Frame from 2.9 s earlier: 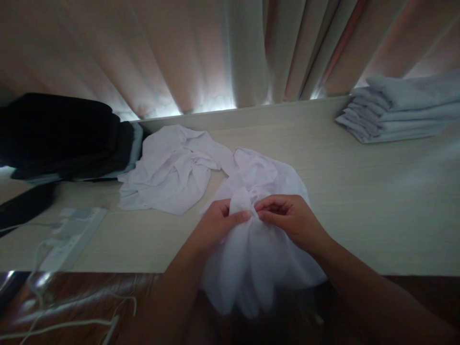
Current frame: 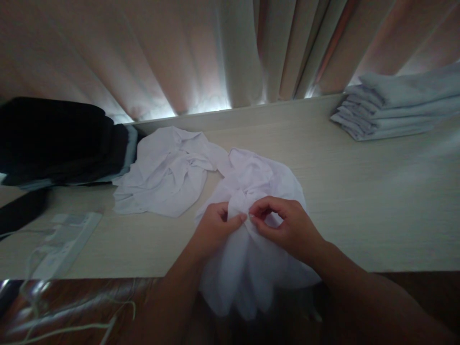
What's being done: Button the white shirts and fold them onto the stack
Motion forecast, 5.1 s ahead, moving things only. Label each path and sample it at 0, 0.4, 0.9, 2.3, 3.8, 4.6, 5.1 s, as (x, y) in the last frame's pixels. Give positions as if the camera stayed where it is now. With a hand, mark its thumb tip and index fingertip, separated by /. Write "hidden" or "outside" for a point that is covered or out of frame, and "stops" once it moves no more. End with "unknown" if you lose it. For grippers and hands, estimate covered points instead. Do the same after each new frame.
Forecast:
white button-up shirt: (253, 240) (253, 237) (253, 243) (245, 240) (255, 281) (240, 309) (261, 323)
left hand: (250, 215)/(247, 220) (252, 214)/(246, 219) (247, 213)/(249, 209) (247, 217)/(243, 224) (211, 253)/(208, 238) (197, 258)/(200, 250) unknown
right hand: (255, 221)/(252, 217) (251, 219)/(254, 213) (249, 228)/(252, 235) (256, 259)/(269, 258) (298, 236)/(299, 228) (270, 272)/(263, 260) (271, 262)/(269, 253)

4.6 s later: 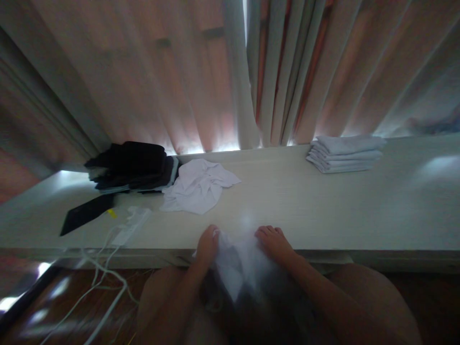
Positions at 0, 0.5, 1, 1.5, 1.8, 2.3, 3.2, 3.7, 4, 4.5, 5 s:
white button-up shirt: (241, 264) (254, 277) (258, 282) (238, 290) (241, 297) (245, 294) (290, 252) (274, 256) (283, 258) (291, 241) (259, 210)
right hand: (260, 243)/(256, 237) (261, 240)/(260, 235) (261, 239)/(260, 235) (239, 261)/(242, 238) (259, 264)/(256, 249) (267, 248)/(261, 256) (325, 151)/(315, 173) (348, 232)/(346, 222) (358, 232)/(361, 227) (371, 197)/(382, 202) (299, 152)/(306, 151)

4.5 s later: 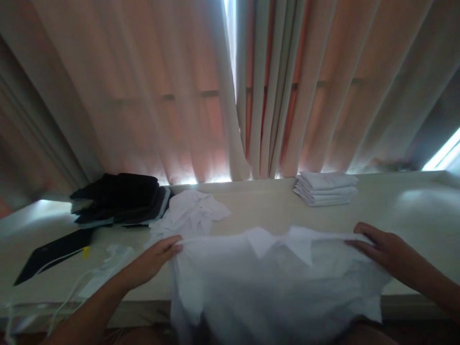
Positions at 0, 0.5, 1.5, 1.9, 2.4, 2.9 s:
white button-up shirt: (277, 292) (249, 249) (253, 256) (253, 255) (256, 264) (251, 261)
left hand: (183, 246)/(184, 253) (203, 188)/(199, 188) (244, 246)/(247, 233) (232, 256)/(238, 243) (247, 255)/(250, 243) (236, 268)/(240, 262)
right hand: (346, 241)/(357, 245) (284, 188)/(291, 188) (249, 230)/(243, 220) (283, 231)/(278, 223) (330, 260)/(329, 248) (324, 248)/(320, 238)

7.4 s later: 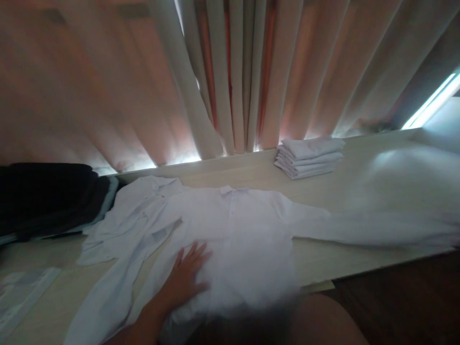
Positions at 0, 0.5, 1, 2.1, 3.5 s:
white button-up shirt: (234, 254) (233, 255) (229, 256) (233, 257) (210, 238)
left hand: (206, 281)/(210, 253) (201, 271)/(211, 256) (203, 258)/(208, 249) (214, 219)/(218, 209) (300, 202)/(297, 199)

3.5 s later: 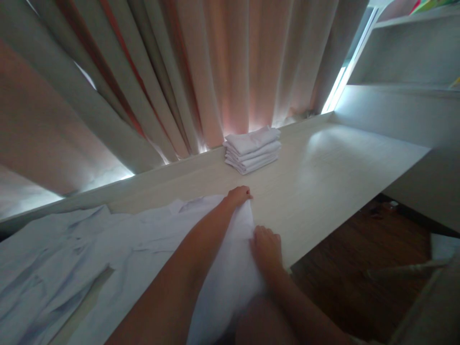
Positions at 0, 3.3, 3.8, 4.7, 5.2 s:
white button-up shirt: (147, 278) hidden (176, 283) (133, 323) (176, 269)

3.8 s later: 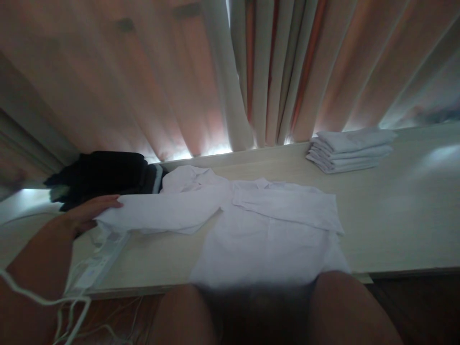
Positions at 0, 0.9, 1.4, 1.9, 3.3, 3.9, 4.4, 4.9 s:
white button-up shirt: (266, 235) (277, 235) (280, 223) (273, 240) (265, 237) (262, 239) stops
left hand: (127, 202)/(127, 202) (223, 117)/(223, 109) (297, 178)/(296, 175) (236, 214)/(228, 203) (222, 203)/(221, 199) (217, 212)/(215, 203) (210, 211)/(211, 204) (215, 216)/(209, 218)

